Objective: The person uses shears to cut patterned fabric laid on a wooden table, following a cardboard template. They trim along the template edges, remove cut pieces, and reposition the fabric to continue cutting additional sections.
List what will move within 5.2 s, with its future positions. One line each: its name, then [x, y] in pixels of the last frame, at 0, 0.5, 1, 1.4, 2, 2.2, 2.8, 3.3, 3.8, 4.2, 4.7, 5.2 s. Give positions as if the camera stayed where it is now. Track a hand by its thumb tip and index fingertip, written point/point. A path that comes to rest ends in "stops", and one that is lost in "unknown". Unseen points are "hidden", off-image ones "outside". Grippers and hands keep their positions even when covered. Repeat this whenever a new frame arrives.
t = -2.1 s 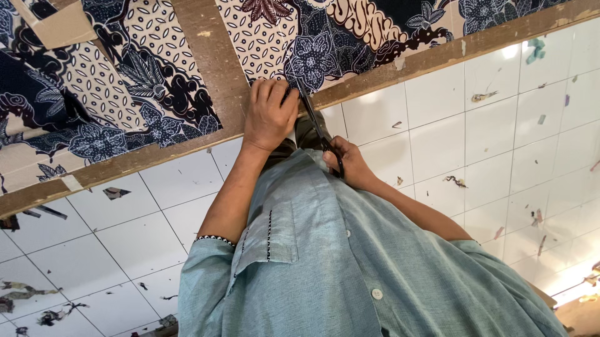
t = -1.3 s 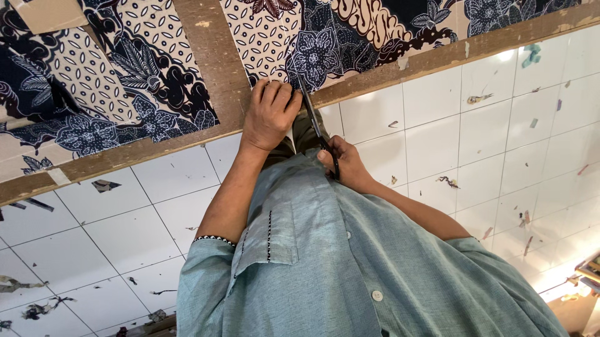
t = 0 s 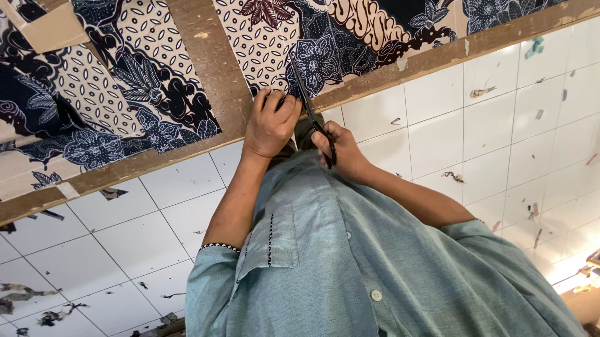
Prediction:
black shears: [310, 111] [308, 110] [306, 102] [301, 85] [294, 61] [292, 51] [287, 13] outside outside outside outside outside
left hand: [294, 110]/[298, 99] [305, 122]/[296, 101] [305, 119]/[299, 101] [304, 114]/[298, 99] [304, 116]/[299, 104] [305, 120]/[305, 103] [305, 119]/[310, 98] [304, 121]/[311, 100] [302, 122]/[312, 103] [299, 69]/[287, 34] [307, 73]/[297, 39] [308, 72]/[303, 34]
right hand: [313, 133]/[320, 142] [313, 130]/[317, 140] [309, 121]/[314, 132] [304, 104]/[307, 116] [300, 80]/[307, 97] [296, 65]/[302, 84] [289, 34]/[293, 52] outside/[290, 22] outside outside outside outside

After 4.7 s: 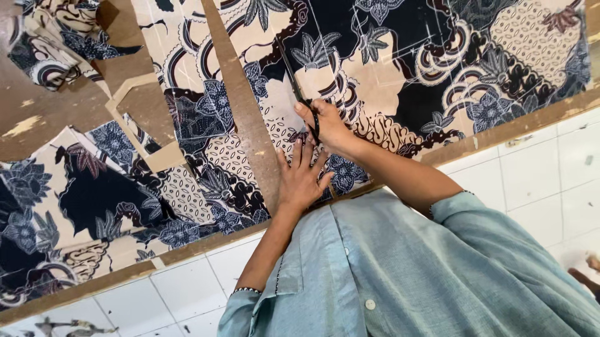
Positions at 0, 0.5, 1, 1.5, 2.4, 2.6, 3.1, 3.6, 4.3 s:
black shears: [299, 92] [294, 71] [283, 41] [278, 9] outside outside outside outside outside
left hand: [333, 173]/[325, 149] [334, 173]/[328, 147] [333, 169]/[328, 144] [332, 166]/[328, 140] [330, 162]/[326, 134] [330, 163]/[326, 135] [329, 160]/[325, 132] [329, 158]/[325, 128] [331, 157]/[325, 126]
right hand: [297, 105]/[303, 117] [292, 83]/[301, 97] [284, 53]/[295, 72] [277, 14]/[286, 37] outside outside outside outside outside

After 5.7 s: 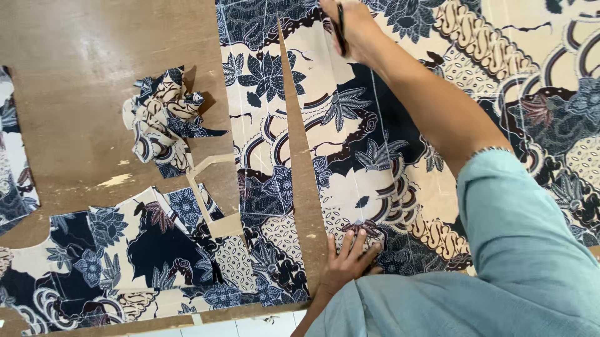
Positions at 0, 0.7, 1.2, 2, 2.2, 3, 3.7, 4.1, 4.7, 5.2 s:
black shears: [339, 23] [507, 216] [516, 255] [505, 232] [496, 216] [475, 200] [465, 203] [463, 203] [448, 204] [441, 202]
long batik fabric strip: [342, 117] [353, 143] [390, 229] [380, 219] [385, 234] [380, 253] [374, 250] [372, 251] stops
left hand: [381, 271]/[379, 244] [373, 243]/[373, 227] [371, 312]/[373, 302] [393, 237]/[369, 217] [392, 266]/[370, 245] [414, 230]/[393, 212] [416, 231]/[396, 211] stops
right hand: outside/[337, 26] [507, 231]/[504, 241] [513, 269]/[518, 279] [508, 254]/[518, 256] [509, 240]/[519, 239] [499, 220]/[499, 206] [489, 224]/[492, 208] [486, 223]/[494, 209] [469, 228]/[484, 209] [461, 225]/[475, 207]

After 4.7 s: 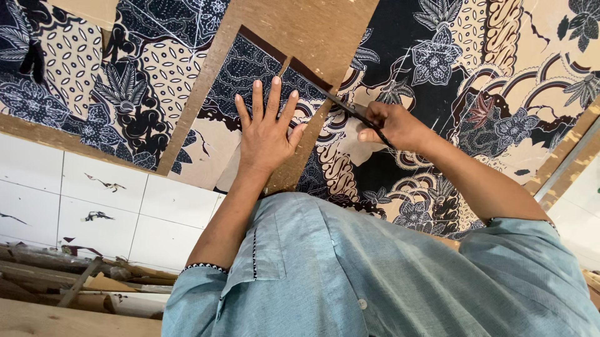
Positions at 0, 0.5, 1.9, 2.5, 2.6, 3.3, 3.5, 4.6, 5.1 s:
black shears: [349, 110] [343, 104] [342, 100] [331, 96] [331, 97] [314, 87] [317, 88] [338, 48] [388, 22]
long batik fabric strip: [251, 117] [251, 115] [247, 116] [248, 116] [249, 117] [246, 117] [247, 117] [242, 109] [237, 49]
left hand: [303, 124]/[295, 91] [304, 125]/[296, 92] [308, 128]/[296, 90] [311, 128]/[298, 90] [312, 127]/[300, 90] [313, 129]/[302, 92] [313, 129]/[301, 93] [309, 118]/[295, 81] outside
right hand: [356, 139]/[371, 129] [349, 135]/[366, 124] [357, 127]/[374, 118] [343, 125]/[362, 111] [343, 125]/[363, 111] [329, 117]/[347, 106] [334, 114]/[349, 109] [342, 72]/[363, 74] [371, 78]/[386, 56]

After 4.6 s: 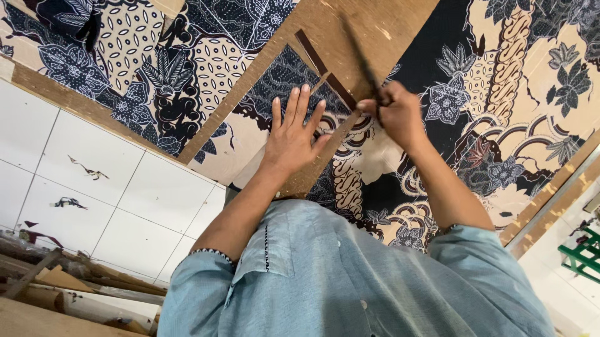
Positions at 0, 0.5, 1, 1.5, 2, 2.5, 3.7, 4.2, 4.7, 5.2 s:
black shears: [368, 75] [397, 66] [412, 60] stops
long batik fabric strip: [269, 117] [271, 66] [307, 88] [303, 86] [320, 127] [372, 244] [464, 182] [468, 103] [416, 78] [369, 65]
left hand: [329, 133]/[321, 99] [354, 31]/outside [317, 31]/[333, 10] [288, 76]/[290, 66] [331, 76]/[330, 65] [397, 247]/[401, 226] [351, 168]/[386, 110] [367, 147]/[389, 122] [338, 128]/[350, 108] [329, 105]/[331, 92]
right hand: [365, 97]/[381, 102] [382, 109]/[396, 92] [312, 133]/[322, 114] [313, 109]/[316, 105] [349, 194]/[354, 185] [394, 220]/[402, 226] [589, 206]/[599, 206] outside [536, 60]/[565, 26] outside

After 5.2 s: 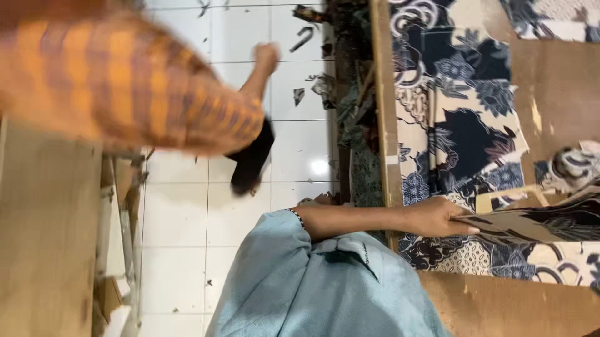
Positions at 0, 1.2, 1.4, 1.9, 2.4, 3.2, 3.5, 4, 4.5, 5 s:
long batik fabric strip: [539, 220] [419, 95] [406, 95] [384, 53] [355, 49] outside outside outside outside outside
batik sleeve-shaped fabric panel: [469, 150] [469, 150] [469, 150] [469, 150] [469, 150] [397, 17] [406, 10] outside outside outside
left hand: [472, 233]/[467, 230] [398, 93]/[407, 86] [397, 90]/[407, 82] [368, 40]/[376, 33] [334, 40]/[320, 22] [374, 6]/outside outside outside outside [462, 47]/[496, 20]
right hand: [560, 153]/[576, 142] [454, 157]/[457, 149] [422, 168]/[424, 161] [409, 194]/[423, 196] [403, 191]/[418, 193] [397, 187]/[412, 189] [392, 187]/[408, 189] [387, 185]/[403, 187] [389, 176]/[405, 179] [389, 173]/[405, 176]

